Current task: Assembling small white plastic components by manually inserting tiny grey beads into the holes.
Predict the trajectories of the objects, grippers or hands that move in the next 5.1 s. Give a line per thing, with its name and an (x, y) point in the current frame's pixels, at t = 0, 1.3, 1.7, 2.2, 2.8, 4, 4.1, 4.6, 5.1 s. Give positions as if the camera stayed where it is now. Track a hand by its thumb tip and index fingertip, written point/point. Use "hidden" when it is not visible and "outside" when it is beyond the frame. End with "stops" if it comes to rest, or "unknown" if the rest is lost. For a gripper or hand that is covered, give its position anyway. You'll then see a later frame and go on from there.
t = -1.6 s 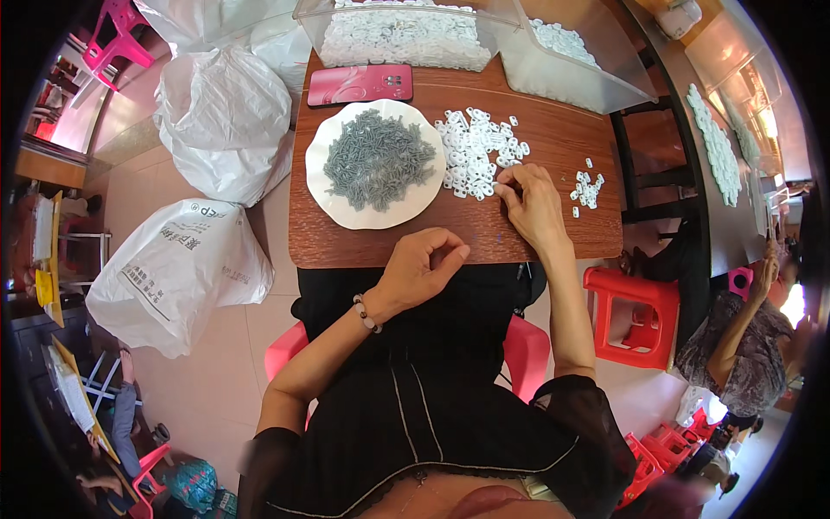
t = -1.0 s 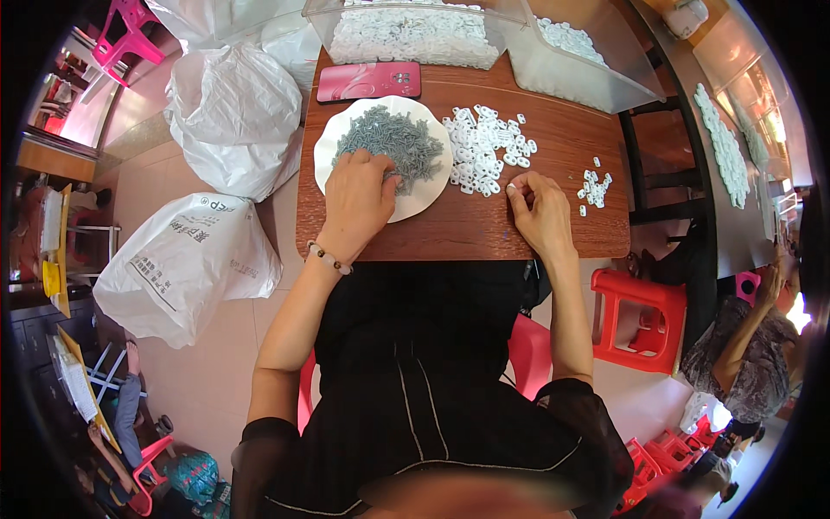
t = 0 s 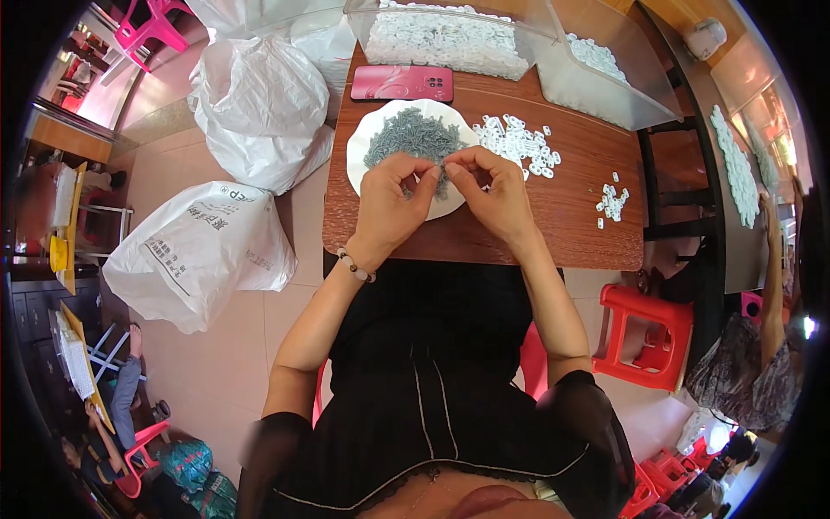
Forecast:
tiny grey pin bead: (437, 165) (444, 160) (442, 161) (439, 162) hidden (474, 235) (480, 241) hidden hidden
left hand: (435, 173)/(432, 172) (441, 166)/(435, 165) (432, 154)/(434, 167) (429, 163)/(429, 175) (447, 173)/(443, 173) (468, 232)/(464, 236) (474, 240)/(470, 245) (478, 243)/(475, 249) (486, 247)/(486, 253)
right hand: (453, 171)/(449, 165) (453, 163)/(453, 167) (451, 161)/(452, 161) (451, 166)/(451, 162) (460, 167)/(457, 172) (497, 218)/(500, 214) (494, 233)/(495, 227) (491, 252)/(493, 244) (496, 251)/(498, 245)

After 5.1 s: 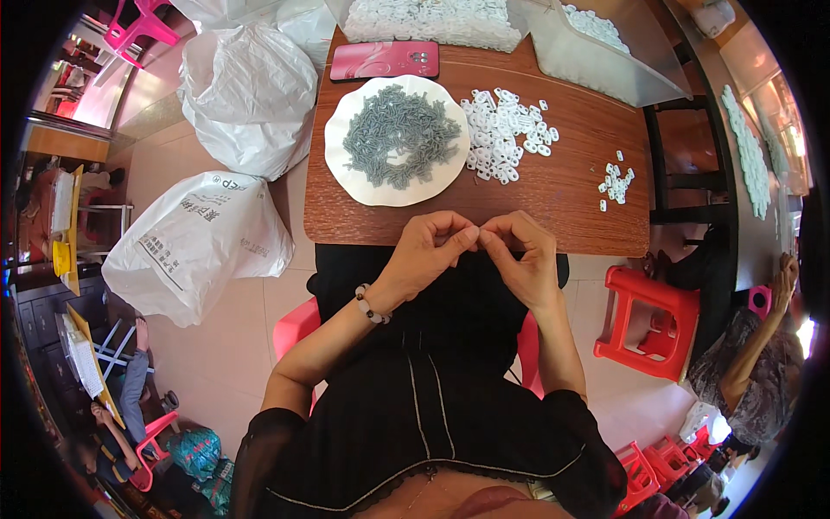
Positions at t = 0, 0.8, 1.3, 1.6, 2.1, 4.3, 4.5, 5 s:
right hand: (486, 237)/(488, 230) (500, 229)/(498, 229) (504, 235)/(498, 233) (512, 231)/(506, 235) (508, 237)/(506, 245) stops

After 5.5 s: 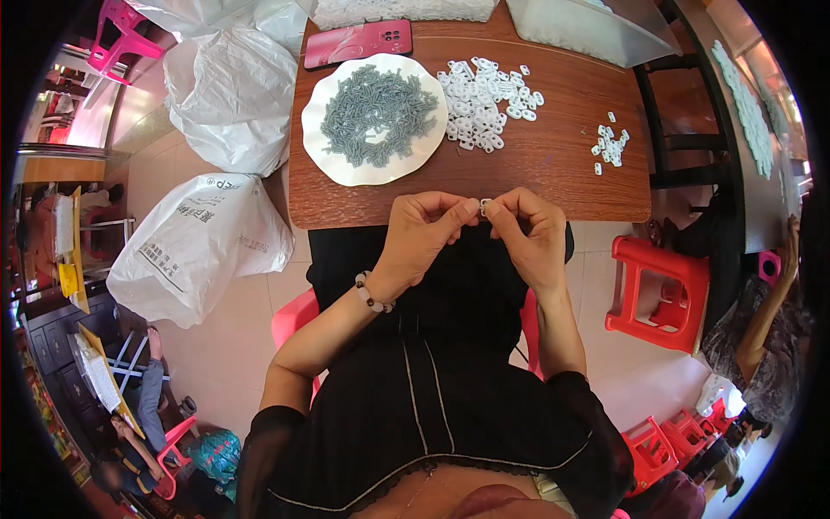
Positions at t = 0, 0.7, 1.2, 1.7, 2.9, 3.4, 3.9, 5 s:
small white plastic ring piece: (485, 206) (488, 201) (489, 203) (487, 205) (487, 203) (497, 196) (543, 172) (543, 171)
tiny grey pin bead: (479, 206) (477, 202) (481, 203) (481, 204) (479, 203) (486, 194) (534, 166) (534, 165)
left hand: (472, 203)/(476, 211) (468, 193)/(480, 207) (471, 201)/(478, 206) (474, 204)/(478, 206) (469, 201)/(479, 206) (458, 193)/(468, 195) (494, 153)/(497, 135) (515, 160)/(516, 149)
right hand: (492, 206)/(492, 215) (495, 202)/(494, 211) (495, 202)/(495, 211) (494, 204)/(493, 211) (495, 202)/(492, 212) (502, 197)/(499, 204) (549, 175)/(539, 180) (549, 174)/(541, 180)

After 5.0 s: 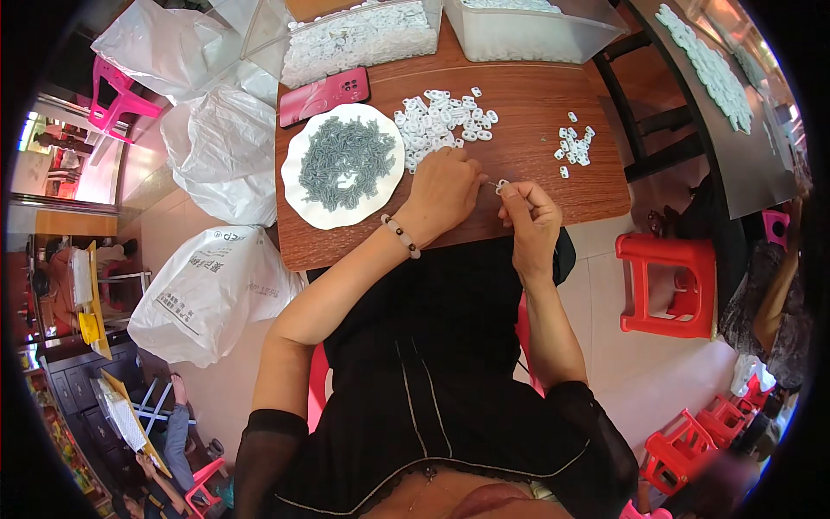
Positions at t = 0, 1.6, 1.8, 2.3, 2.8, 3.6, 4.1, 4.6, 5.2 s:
small white plastic ring piece: (502, 187) (471, 216) (470, 215) (465, 218) (467, 222) (463, 222) (462, 222) (457, 225) (455, 241)
tiny grey pin bead: (492, 183) hidden hidden hidden (456, 222) (454, 222) (452, 222) hidden hidden
white oval plastic piece with holes: hidden (461, 211) (458, 217) (458, 220) (443, 217) (444, 221) (443, 221) (446, 224) (448, 236)
left hand: (479, 180)/(478, 170) (458, 213)/(462, 206) (455, 218)/(457, 213) (454, 228)/(459, 224) (431, 215)/(443, 217) (434, 219)/(446, 220) (432, 220)/(443, 220) (437, 223)/(446, 221) (433, 233)/(444, 230)
right hand: (508, 188)/(502, 196) (477, 216)/(468, 221) (478, 214)/(469, 221) (473, 217)/(466, 226) (473, 220)/(470, 225) (468, 219)/(468, 224) (467, 221)/(468, 226) (462, 226)/(463, 228) (452, 246)/(446, 215)

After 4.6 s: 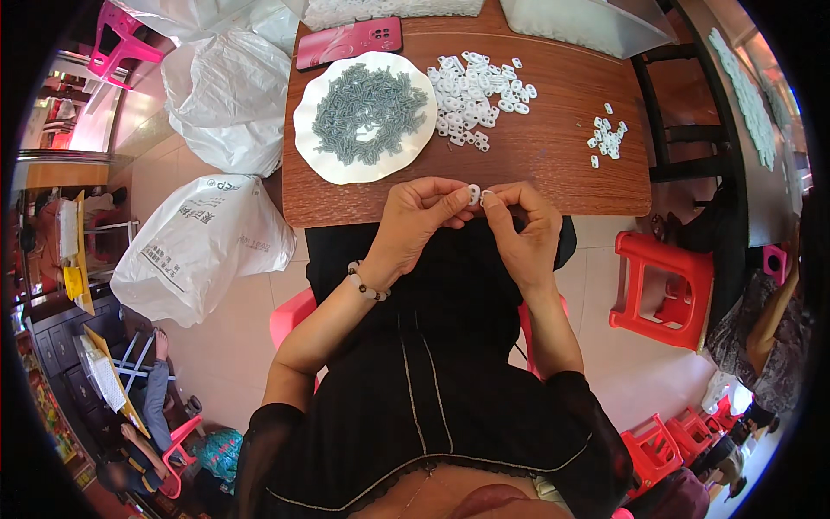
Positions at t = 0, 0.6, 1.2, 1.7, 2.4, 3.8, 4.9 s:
small white plastic ring piece: (485, 197) (485, 214) (488, 221) (487, 226) (482, 225) (482, 239) (489, 235)
white oval plastic piece with holes: (473, 195) (478, 208) (482, 213) (481, 220) (476, 217) (479, 234) (484, 229)
left hand: (465, 192)/(472, 191) (464, 203)/(473, 201) (468, 208)/(477, 215) (472, 212)/(477, 224) (459, 205)/(475, 222) (469, 229)/(477, 244) (468, 229)/(484, 235)
right hand: (490, 199)/(490, 201) (483, 220)/(478, 185) (484, 233)/(466, 192) (484, 240)/(466, 200) (477, 239)/(462, 199) (486, 254)/(456, 212) (490, 248)/(460, 217)

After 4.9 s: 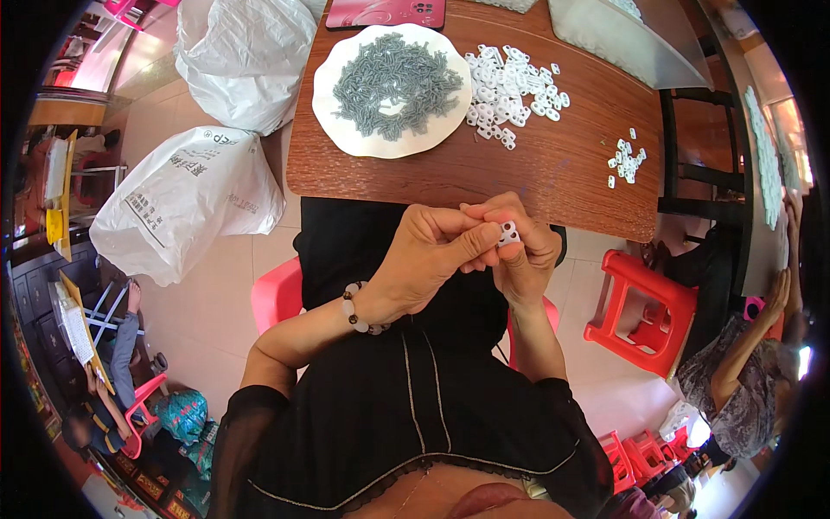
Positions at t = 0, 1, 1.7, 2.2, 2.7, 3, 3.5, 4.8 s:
small white plastic ring piece: (511, 237) (504, 241) (515, 214) (532, 192) (530, 190) (528, 193) (516, 193) (514, 194)
white oval plastic piece with holes: (507, 231) (503, 236) (513, 210) (531, 188) (530, 187) (527, 190) (515, 190) (515, 191)
left hand: (492, 228)/(504, 236) (488, 233)/(497, 245) (501, 206)/(507, 229) (516, 184)/(526, 203) (517, 188)/(524, 209) (516, 189)/(525, 209) (505, 191)/(514, 209) (505, 197)/(515, 203)
right hand: (511, 252)/(482, 213) (507, 254)/(478, 221) (518, 226)/(489, 197) (550, 196)/(515, 161) (548, 190)/(514, 162) (550, 194)/(514, 164) (538, 189)/(503, 167) unknown

